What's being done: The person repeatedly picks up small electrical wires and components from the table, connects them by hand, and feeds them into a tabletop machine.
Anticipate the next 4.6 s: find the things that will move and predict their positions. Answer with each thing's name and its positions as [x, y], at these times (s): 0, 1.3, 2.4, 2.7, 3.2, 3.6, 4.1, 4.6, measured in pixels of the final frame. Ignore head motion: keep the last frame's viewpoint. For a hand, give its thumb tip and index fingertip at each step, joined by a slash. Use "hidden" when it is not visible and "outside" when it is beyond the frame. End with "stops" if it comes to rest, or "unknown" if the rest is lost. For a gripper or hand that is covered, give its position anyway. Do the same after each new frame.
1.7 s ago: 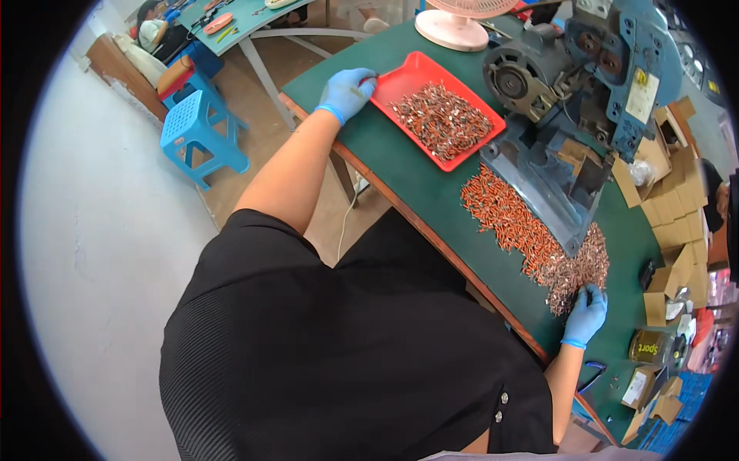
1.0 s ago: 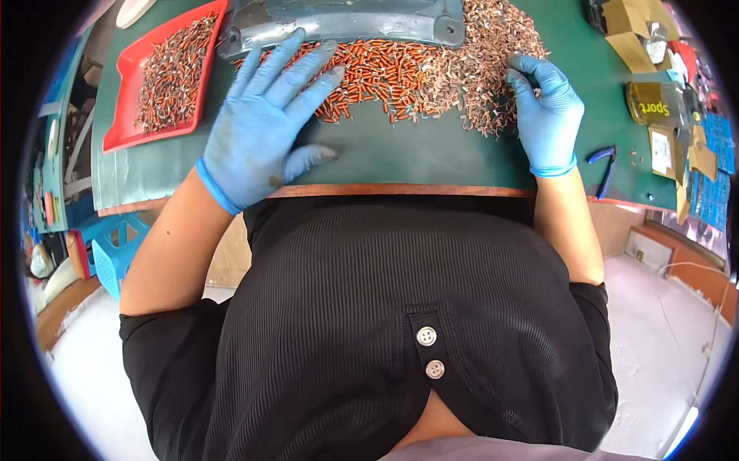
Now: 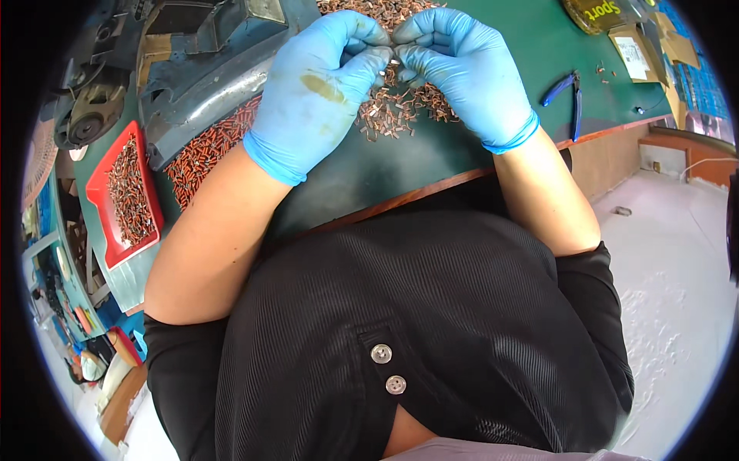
short copper wire with terminal: [393, 48] [325, 106] hidden hidden [293, 364] [247, 292] [197, 155] [144, 72]
small orange coil component: hidden hidden hidden hidden hidden hidden [192, 173] [138, 91]
left hand: [380, 57]/[377, 43] [309, 106]/[311, 89] [258, 338]/[254, 330] [264, 348]/[259, 341] [262, 341]/[258, 328] [206, 295]/[200, 285] [174, 180]/[183, 166] [131, 106]/[129, 99]
right hand: [403, 56]/[397, 43] [340, 104]/[333, 88] [300, 354]/[288, 356] [308, 370]/[300, 374] [310, 367]/[302, 371] [290, 290]/[282, 294] [201, 155]/[200, 146] [156, 77]/[158, 69]

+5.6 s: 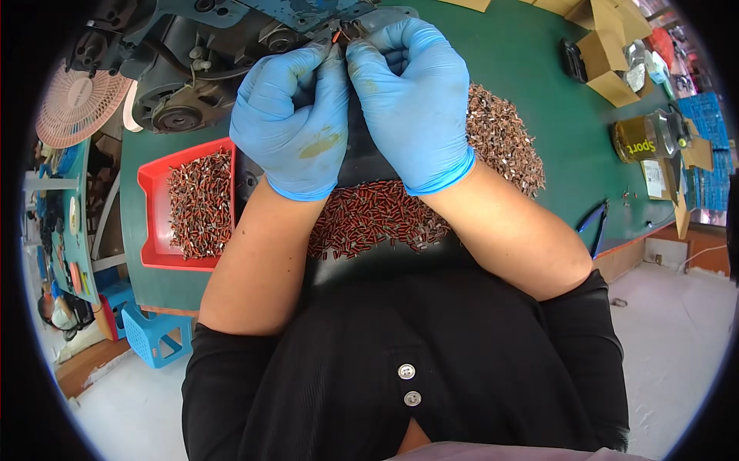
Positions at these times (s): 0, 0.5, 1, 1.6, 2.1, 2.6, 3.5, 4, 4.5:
small orange coil component: [336, 37] [345, 33] [313, 98] hidden hidden hidden hidden hidden hidden
short copper wire with terminal: hidden hidden hidden hidden [503, 201] [500, 212] [485, 208] [471, 238] [458, 244]
left hand: [332, 53]/[323, 54] [338, 53]/[332, 50] [297, 119]/[288, 115] [385, 202]/[382, 189] [491, 209]/[493, 195] [488, 222]/[490, 214] [477, 220]/[481, 203] [442, 224]/[446, 213] [415, 265]/[418, 260]
right hand: [355, 49]/[366, 51] [358, 49]/[367, 49] [471, 130]/[473, 119] [500, 188]/[498, 175] [507, 210]/[511, 192] [507, 220]/[513, 207] [489, 218]/[489, 200] [477, 243]/[482, 231] [466, 251]/[466, 243]

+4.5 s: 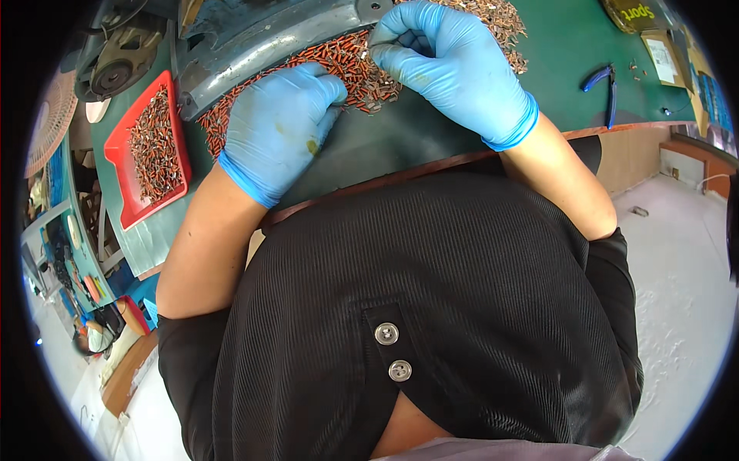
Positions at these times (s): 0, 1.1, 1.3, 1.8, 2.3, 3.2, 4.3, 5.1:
short copper wire with terminal: [367, 51] [266, 29] [211, 1] hidden hidden hidden hidden hidden
left hand: [332, 107]/[334, 99] [240, 65]/[259, 45] [192, 47]/[197, 23] unknown
right hand: [382, 57]/[382, 49] [282, 39]/[283, 20] [221, 10]/outside unknown

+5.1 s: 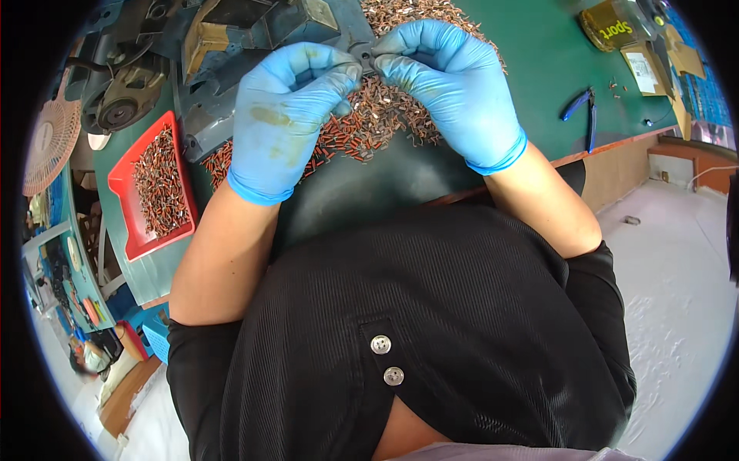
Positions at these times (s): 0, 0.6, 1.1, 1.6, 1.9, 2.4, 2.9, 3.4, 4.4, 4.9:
short copper wire with terminal: [369, 60] [357, 96] [363, 130] [317, 111] [276, 87] [189, 6] outside outside hidden hidden
small orange coil component: hidden hidden hidden [316, 122] [282, 109] [165, 21] outside outside hidden hidden
left hand: [352, 75]/[356, 64] [335, 101]/[342, 87] [330, 165]/[326, 161] [313, 143]/[309, 128] [275, 120]/[272, 106] [163, 37]/[165, 34] [169, 12]/[160, 17] [174, 11]/[166, 13] [214, 150]/[208, 134] [342, 120]/[353, 93]
right hand: [383, 67]/[371, 51] [369, 103]/[367, 101] [369, 131]/[366, 126] [336, 120]/[334, 114] [292, 93]/[296, 85] [200, 16]/[205, 16] outside outside [418, 79]/[416, 72] [413, 71]/[405, 61]

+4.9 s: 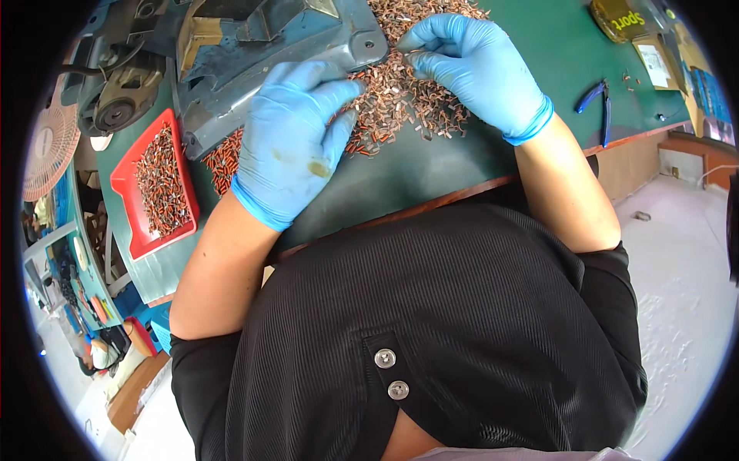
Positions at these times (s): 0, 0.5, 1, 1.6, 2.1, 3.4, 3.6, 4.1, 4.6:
pile of orange coil components: [352, 136] [352, 136] [352, 136] [352, 136] [352, 136] [352, 136] [282, 165] [303, 157] [293, 166]
left hand: [343, 112]/[354, 82] [340, 79]/[343, 67] [275, 103]/[292, 86] [252, 175]/[247, 164] [221, 189]/[216, 182] [174, 209]/[160, 197] [228, 215]/[186, 193] [260, 216]/[207, 182] [259, 263]/[202, 224]
right hand: [420, 58]/[411, 47] [369, 72]/[359, 53] [344, 73]/[334, 55] [272, 161]/[258, 147] [296, 171]/[280, 160] [322, 136]/[314, 121] [323, 145]/[314, 129] [321, 232]/[304, 232] [301, 253]/[281, 255]

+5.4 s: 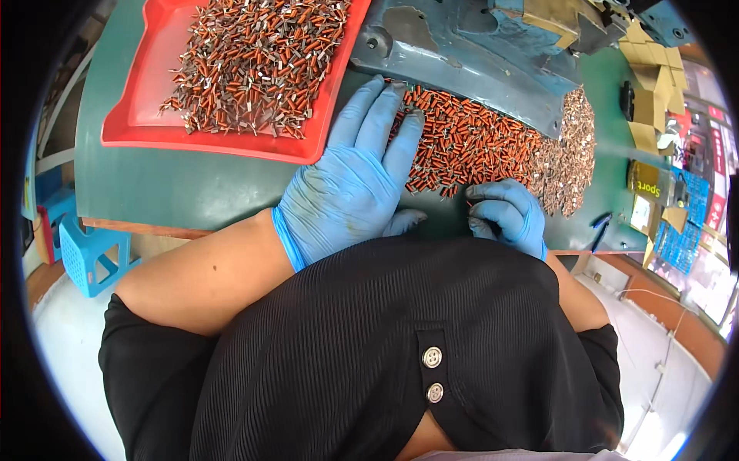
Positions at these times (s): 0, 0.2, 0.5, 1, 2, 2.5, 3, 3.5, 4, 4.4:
pile of orange coil components: [462, 141] [472, 145] [474, 151] [501, 128] stops
short copper wire with terminal: hidden hidden hidden [531, 261] [567, 223] [582, 231] [590, 243] [570, 237] [531, 270] [570, 263]
small orange coil component: hidden hidden hidden hidden hidden [571, 223] [583, 233] [567, 232] [551, 225] [569, 245]
left hand: [407, 209]/[423, 114] [416, 205]/[430, 127] [441, 227]/[455, 170] [534, 281]/[552, 266] [538, 239]/[544, 235] [567, 235]/[565, 220] [582, 240]/[586, 221] [566, 238]/[568, 225] [548, 233]/[549, 217] [563, 251]/[570, 239]
right hand: [469, 216]/[478, 211] [468, 224]/[470, 220] [475, 262]/[477, 264] [533, 265]/[537, 255] [567, 229]/[572, 223] [579, 239]/[585, 231] [588, 249]/[594, 240] [571, 242]/[572, 235] [539, 264]/[544, 268] [570, 267]/[576, 263]

